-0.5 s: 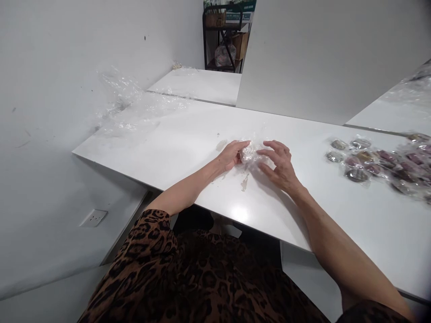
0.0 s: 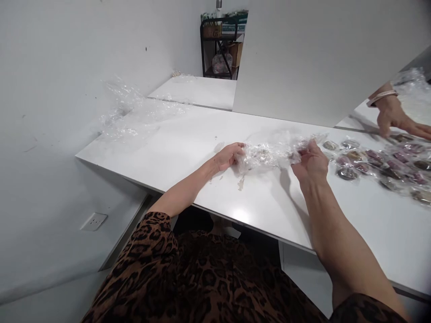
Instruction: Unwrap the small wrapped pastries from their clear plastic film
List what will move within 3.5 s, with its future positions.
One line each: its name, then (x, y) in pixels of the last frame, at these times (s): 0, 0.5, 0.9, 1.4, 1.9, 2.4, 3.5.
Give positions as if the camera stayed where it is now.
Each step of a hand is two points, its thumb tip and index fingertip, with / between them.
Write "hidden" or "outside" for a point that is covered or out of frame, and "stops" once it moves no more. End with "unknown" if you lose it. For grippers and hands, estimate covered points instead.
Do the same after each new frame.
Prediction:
clear plastic film: (271, 154) (268, 181) (260, 193) (263, 198) (258, 195) (254, 196) (262, 195)
round tan pastry: hidden hidden hidden (260, 167) (259, 162) (257, 157) hidden
left hand: (245, 153)/(245, 148) (253, 179)/(255, 181) (240, 214)/(251, 207) (258, 171)/(249, 169) (257, 158)/(252, 159) (247, 158)/(243, 158) (240, 140)/(238, 142)
right hand: (308, 140)/(306, 141) (301, 140)/(302, 146) (297, 142)/(299, 147) (299, 134)/(297, 142) (254, 162)/(257, 151) (261, 166)/(262, 151) (257, 160)/(258, 149)

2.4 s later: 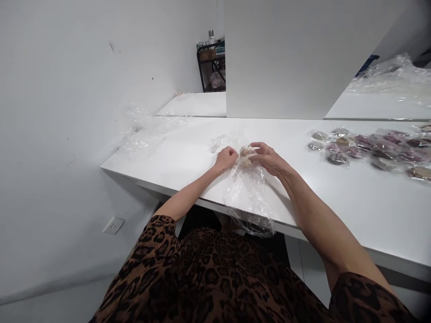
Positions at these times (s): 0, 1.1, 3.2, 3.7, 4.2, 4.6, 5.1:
clear plastic film: (248, 187) (250, 182) (248, 168) (238, 171) (234, 175) (231, 177) (221, 130)
round tan pastry: (245, 152) hidden (254, 147) (253, 153) (252, 159) (271, 153) (251, 163)
round golden pastry: (246, 162) hidden (282, 175) stops
left hand: (239, 154)/(234, 154) (225, 137)/(224, 140) (203, 143)/(206, 144) (199, 145)/(202, 147) (197, 144)/(199, 147) (197, 139)/(199, 143) (203, 60)/(217, 66)

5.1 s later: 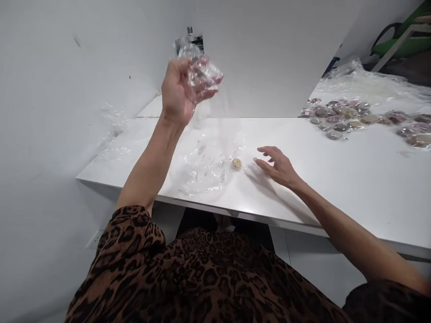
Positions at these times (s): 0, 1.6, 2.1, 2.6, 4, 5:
round tan pastry: (236, 164) hidden (381, 157) hidden hidden hidden
clear plastic film: hidden (197, 118) (198, 114) (197, 115) (230, 162) (229, 162)
round beige pastry: hidden hidden hidden hidden (229, 165) (228, 154)
round purple pastry: hidden hidden hidden hidden (240, 161) (236, 150)
left hand: (181, 65)/(196, 71) (183, 129)/(172, 121) (206, 125)/(189, 115) (197, 119)/(193, 120) (194, 160)/(194, 154) (227, 153)/(225, 153)
right hand: (258, 161)/(258, 152) (299, 156)/(292, 152) (347, 155)/(387, 151) unknown

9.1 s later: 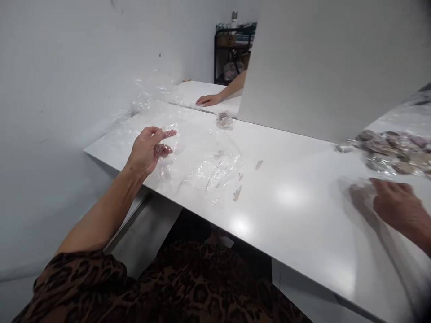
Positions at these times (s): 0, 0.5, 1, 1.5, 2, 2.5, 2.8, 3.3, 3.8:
clear plastic film: (199, 161) (197, 127) (195, 99) stops
clear plastic film: (225, 120) (225, 120) (228, 118) (255, 167) (264, 193) (273, 189) (266, 180) (242, 206) (248, 210)
round dark purple pastry: hidden hidden hidden hidden (269, 192) (268, 197) (259, 184) (246, 192) (247, 188)

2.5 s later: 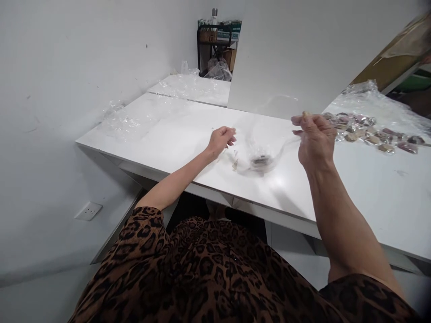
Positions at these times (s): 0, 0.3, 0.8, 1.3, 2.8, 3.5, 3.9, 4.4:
clear plastic film: (264, 148) (259, 141) (240, 171) (245, 173) (255, 135) (243, 166) (241, 161) (235, 160)
round dark purple pastry: (260, 161) (252, 152) (243, 160) (242, 158) (241, 150) (251, 157) (242, 156) (238, 160)
round tan pastry: hidden (255, 158) (252, 158) (252, 158) (247, 158) (258, 162) (256, 154) (255, 147)
left hand: (234, 129)/(233, 135) (225, 111)/(221, 118) (238, 148)/(240, 142) (241, 157)/(239, 155) (240, 92)/(247, 96) (224, 161)/(218, 166) (229, 153)/(233, 146) unknown
right hand: (305, 111)/(299, 121) (307, 125)/(300, 138) (240, 195)/(235, 195) (256, 200)/(254, 200) (260, 141)/(266, 143) (219, 192)/(218, 192) (248, 160)/(251, 153) (287, 149)/(285, 147)

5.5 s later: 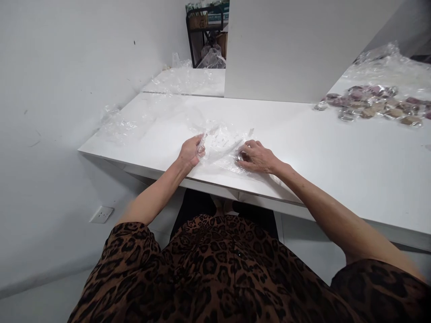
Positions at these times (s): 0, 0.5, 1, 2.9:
clear plastic film: (222, 150) (200, 141) (176, 131) (160, 75)
round dark purple pastry: (243, 156) (284, 151) (290, 153) hidden
right hand: (237, 163)/(237, 153) (284, 146)/(286, 135) (283, 158)/(287, 153) unknown

